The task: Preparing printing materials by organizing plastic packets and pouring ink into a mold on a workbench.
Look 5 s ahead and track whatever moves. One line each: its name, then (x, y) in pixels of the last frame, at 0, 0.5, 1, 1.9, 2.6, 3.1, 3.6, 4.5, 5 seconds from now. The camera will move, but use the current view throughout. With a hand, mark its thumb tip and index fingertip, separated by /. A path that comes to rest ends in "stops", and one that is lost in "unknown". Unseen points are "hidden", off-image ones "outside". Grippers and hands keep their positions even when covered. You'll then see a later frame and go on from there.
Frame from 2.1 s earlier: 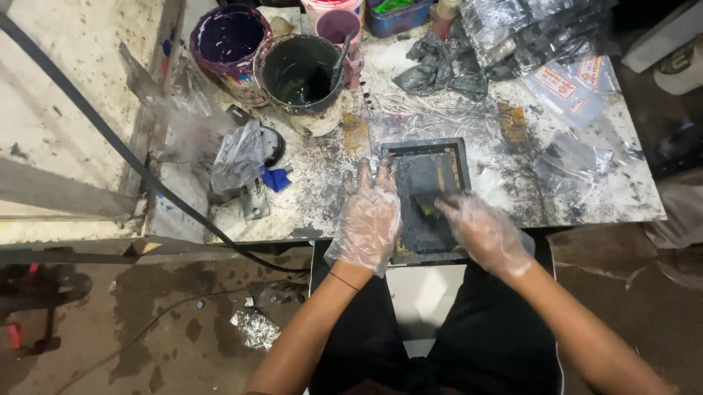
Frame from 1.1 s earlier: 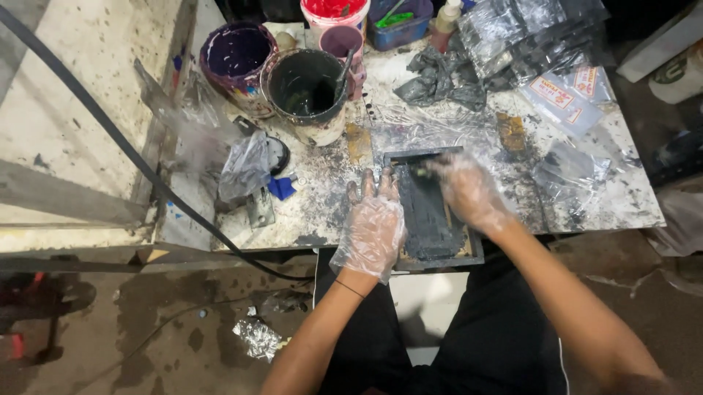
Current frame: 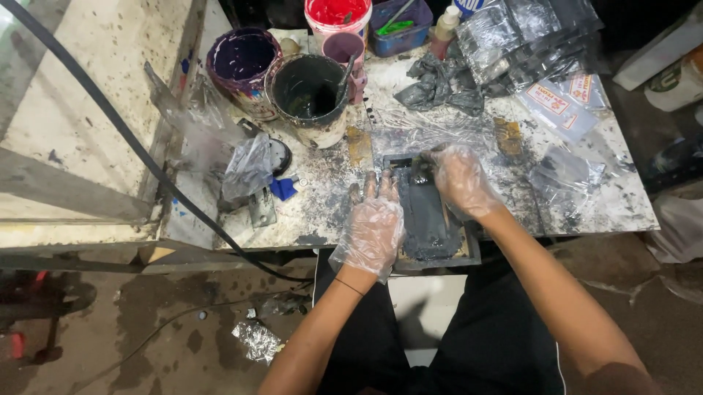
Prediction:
dark rectangular screen-printing frame: (427, 211) (428, 210) (427, 212) (429, 212) (432, 204) (462, 173) (477, 202) (475, 208) (475, 208)
small ink-stained squeegee: (423, 171) (441, 164) (441, 164) (441, 164) (441, 164) (441, 164) (441, 164) (441, 164) (484, 155)
left hand: (394, 223)/(393, 185) (390, 222)/(392, 186) (369, 195)/(358, 172) (349, 218)/(340, 194) (347, 219)/(338, 194) (349, 224)/(340, 199) (351, 220)/(342, 195) (349, 220)/(342, 196) (377, 205)/(378, 185)
right hand: (437, 166)/(435, 164) (440, 173)/(434, 144) (453, 278)/(442, 255) (463, 278)/(449, 253) (466, 266)/(458, 238) (502, 224)/(500, 188) (522, 270)/(512, 241) (494, 262)/(504, 238) (475, 172)/(472, 140)

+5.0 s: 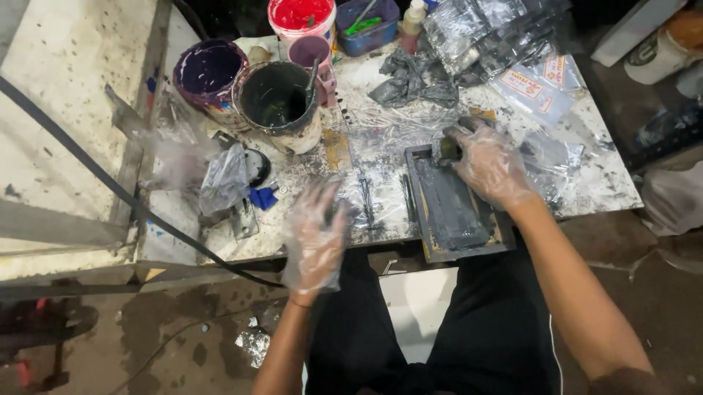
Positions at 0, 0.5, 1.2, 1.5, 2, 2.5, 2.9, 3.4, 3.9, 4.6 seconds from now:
small ink-stained squeegee: (445, 151) (450, 151) (471, 211) (458, 168) (453, 183) (465, 211) (448, 166) (445, 150) stops
left hand: (349, 208)/(349, 189) (424, 194)/(415, 161) (426, 203)/(415, 161) (426, 202)/(418, 161) (425, 199)/(415, 161) (421, 199)/(415, 161) (424, 199)/(417, 165) (426, 200)/(415, 163) (348, 186)/(356, 164) (346, 224)/(345, 200)
right hand: (453, 166)/(447, 133) (459, 160)/(454, 146) (484, 223)/(474, 205) (466, 171)/(460, 159) (480, 189)/(466, 177) (479, 222)/(469, 204) (466, 162)/(454, 149) (467, 154)/(454, 125) (472, 271)/(466, 243) (486, 264)/(471, 243)

